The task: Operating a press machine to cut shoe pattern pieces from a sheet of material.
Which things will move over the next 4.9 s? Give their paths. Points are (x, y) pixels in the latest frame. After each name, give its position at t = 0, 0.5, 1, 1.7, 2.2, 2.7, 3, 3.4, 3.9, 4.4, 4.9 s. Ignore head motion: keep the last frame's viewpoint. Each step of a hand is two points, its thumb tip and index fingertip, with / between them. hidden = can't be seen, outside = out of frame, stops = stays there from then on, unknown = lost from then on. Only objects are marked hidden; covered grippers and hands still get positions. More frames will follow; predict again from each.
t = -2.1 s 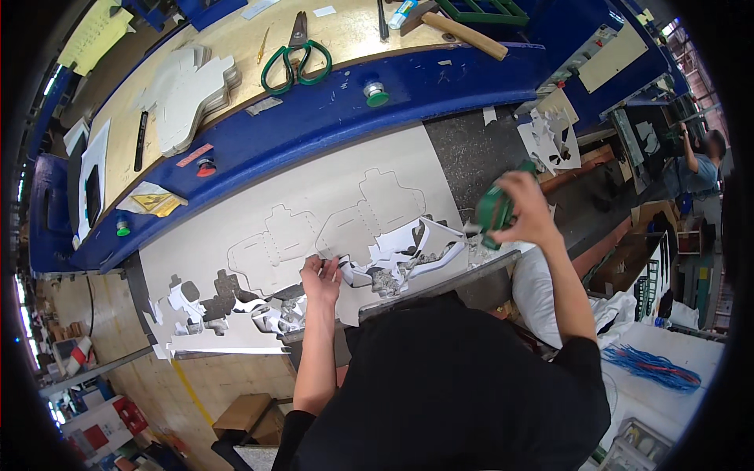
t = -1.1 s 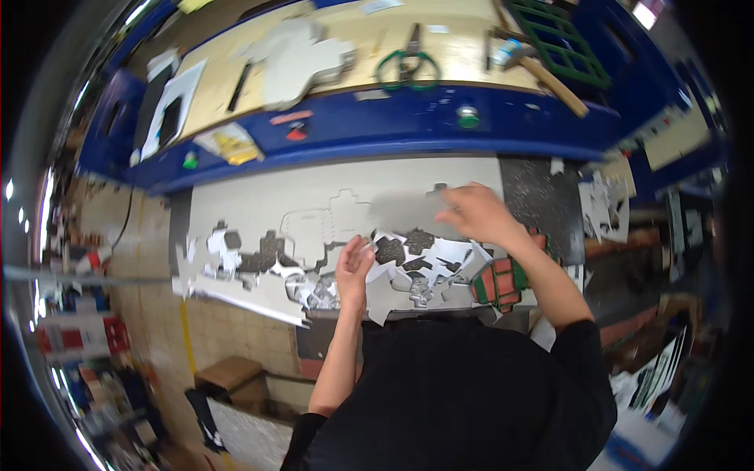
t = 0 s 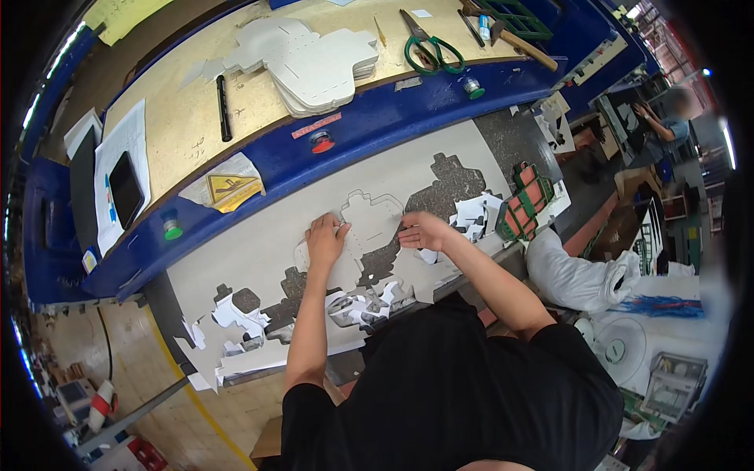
green and orange cutting die: (525, 203) (525, 203) (525, 203) (512, 206) (517, 200) (534, 185) (467, 217) (452, 237) (430, 265) (406, 294) (323, 297)
large grey material sheet: (336, 224) (336, 224) (336, 224) (336, 224) (336, 224) (308, 269) (300, 257) (309, 245) (312, 260) (308, 265) (279, 269)
grey cut pattern piece: (356, 232) (357, 226) (370, 238) (284, 62) (309, 64) stops
grey cut pattern piece: (358, 235) (357, 231) (382, 242) (291, 64) hidden hidden hidden hidden hidden hidden hidden
white paper scrap: hidden hidden hidden hidden hidden hidden (425, 229) (408, 245) (385, 267) (360, 289) (293, 300)
left hand: (350, 225)/(338, 225) (349, 225)/(337, 221) (359, 238)/(343, 236) (263, 65)/(237, 105) (339, 306)/(316, 292) (330, 351)/(319, 326) (336, 341)/(323, 316) (275, 287)/(258, 292) (278, 289)/(271, 303) (274, 312)/(265, 322) (299, 312)/(286, 307)
right hand: (401, 222)/(400, 228) (386, 214)/(388, 221) (395, 225)/(396, 224) (519, 186)/(537, 182) (507, 182)/(541, 182) (529, 169)/(523, 171) (495, 207)/(469, 213) unknown

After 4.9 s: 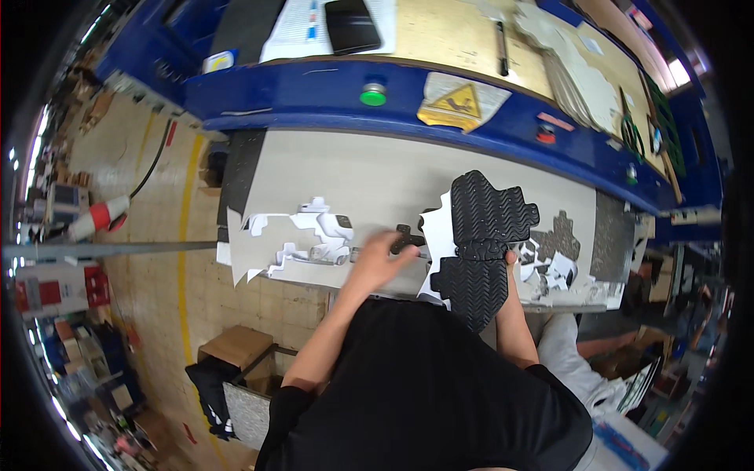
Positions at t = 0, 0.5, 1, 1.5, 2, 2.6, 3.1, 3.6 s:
green and orange cutting die: (483, 248) (444, 239) (403, 187) (414, 165) (414, 165) (414, 165) (415, 167) (404, 176)
large grey material sheet: (401, 206) (401, 206) (424, 220) (431, 209) (422, 216) stops
white paper scrap: (437, 235) (373, 228) (379, 228) (379, 228) (379, 228) (380, 211) (342, 229) (342, 229)
left hand: (414, 250)/(395, 238) (384, 254)/(379, 261) (268, 191)/(257, 186) (264, 174)/(246, 184) (281, 155)/(266, 160) (391, 220)/(368, 207) (336, 187)/(323, 157) (349, 189)/(350, 156)
right hand: (510, 255)/(472, 224) (471, 247)/(443, 218) (397, 210)/(377, 166) (492, 208)/(513, 198) (551, 226)/(559, 237) (545, 220)/(563, 223) (445, 203)/(458, 156) (443, 206)/(444, 157)

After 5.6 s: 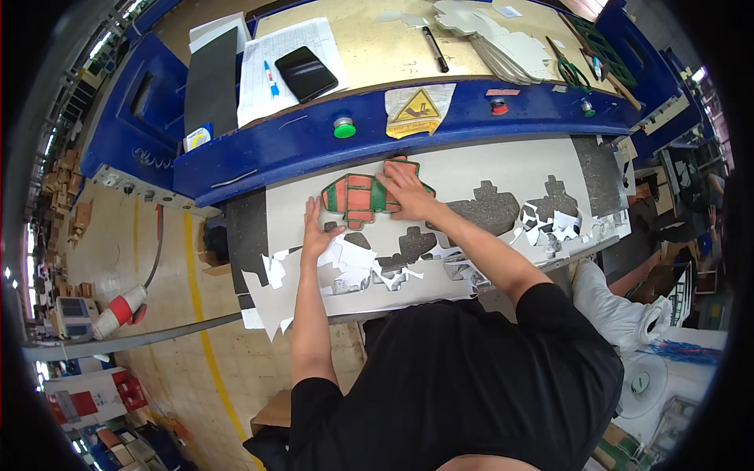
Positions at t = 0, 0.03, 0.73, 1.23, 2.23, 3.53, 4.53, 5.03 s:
green and orange cutting die: (377, 194) (375, 194) (381, 194) (383, 194) (378, 195) (509, 163) (536, 159) (533, 156)
left hand: (344, 227)/(322, 195) (343, 228)/(320, 197) (348, 231)/(331, 199) (338, 225)/(330, 200) (337, 225)/(328, 199) (364, 255)/(342, 231) (348, 253)/(324, 229) (348, 253)/(324, 230)
right hand: (397, 217)/(380, 177) (397, 218)/(384, 176) (431, 207)/(433, 178) (433, 210)/(434, 182) (428, 212)/(431, 179) (516, 180)/(506, 143) (544, 177)/(537, 140) (540, 175)/(536, 138)

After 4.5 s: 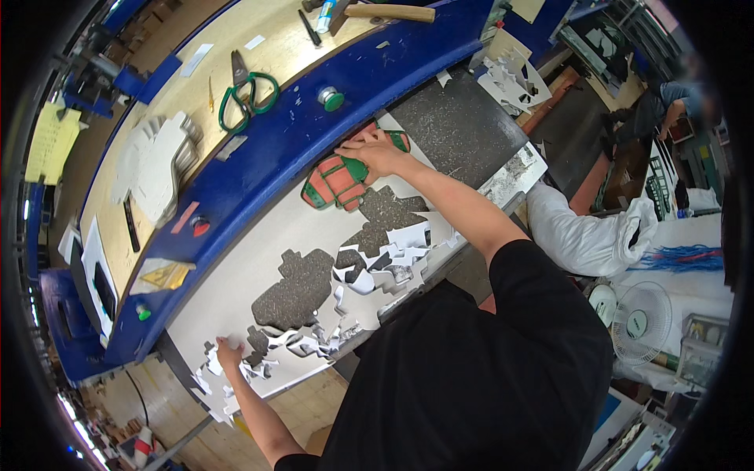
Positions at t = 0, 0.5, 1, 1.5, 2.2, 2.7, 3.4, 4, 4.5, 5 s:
green and orange cutting die: (355, 167) (350, 167) (368, 163) (369, 164) (327, 177) (330, 178) (335, 190) (336, 186) stops
left hand: (244, 347)/(219, 337) (244, 347)/(219, 337) (244, 348)/(221, 338) (244, 346)/(221, 337) (253, 288)/(246, 283) (300, 219)/(280, 200) (308, 235)/(290, 215) (311, 230)/(291, 212) (312, 231)/(291, 211) (317, 237)/(297, 215)
right hand: (370, 186)/(338, 151) (364, 187)/(336, 149) (338, 163)/(366, 129) (339, 170)/(367, 128) (360, 140)/(367, 133) (367, 144)/(368, 131) (372, 154)/(370, 142) (375, 150)/(377, 141) (375, 163)/(384, 152) (346, 175)/(354, 164)

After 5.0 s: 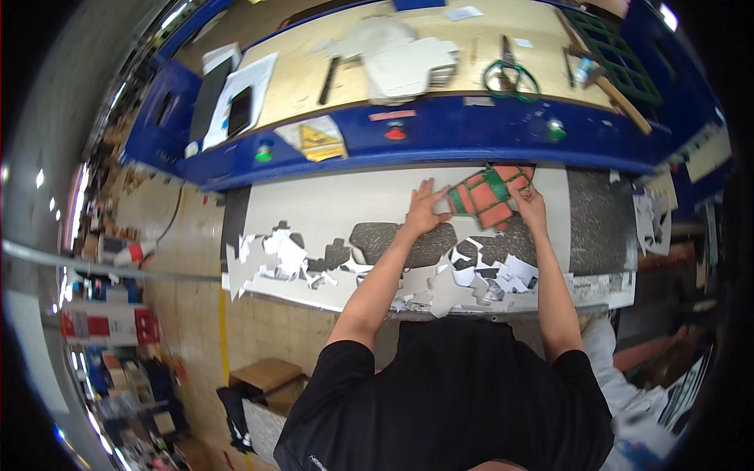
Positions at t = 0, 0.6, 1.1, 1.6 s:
green and orange cutting die: (492, 192) (456, 186) (358, 190) (277, 205)
left hand: (445, 216)/(443, 187) (346, 271)/(332, 256) (350, 290)/(340, 270) (270, 245)/(271, 239)
right hand: (504, 188)/(512, 185) (444, 195)/(466, 160) (358, 208)/(359, 166) (285, 222)/(277, 190)

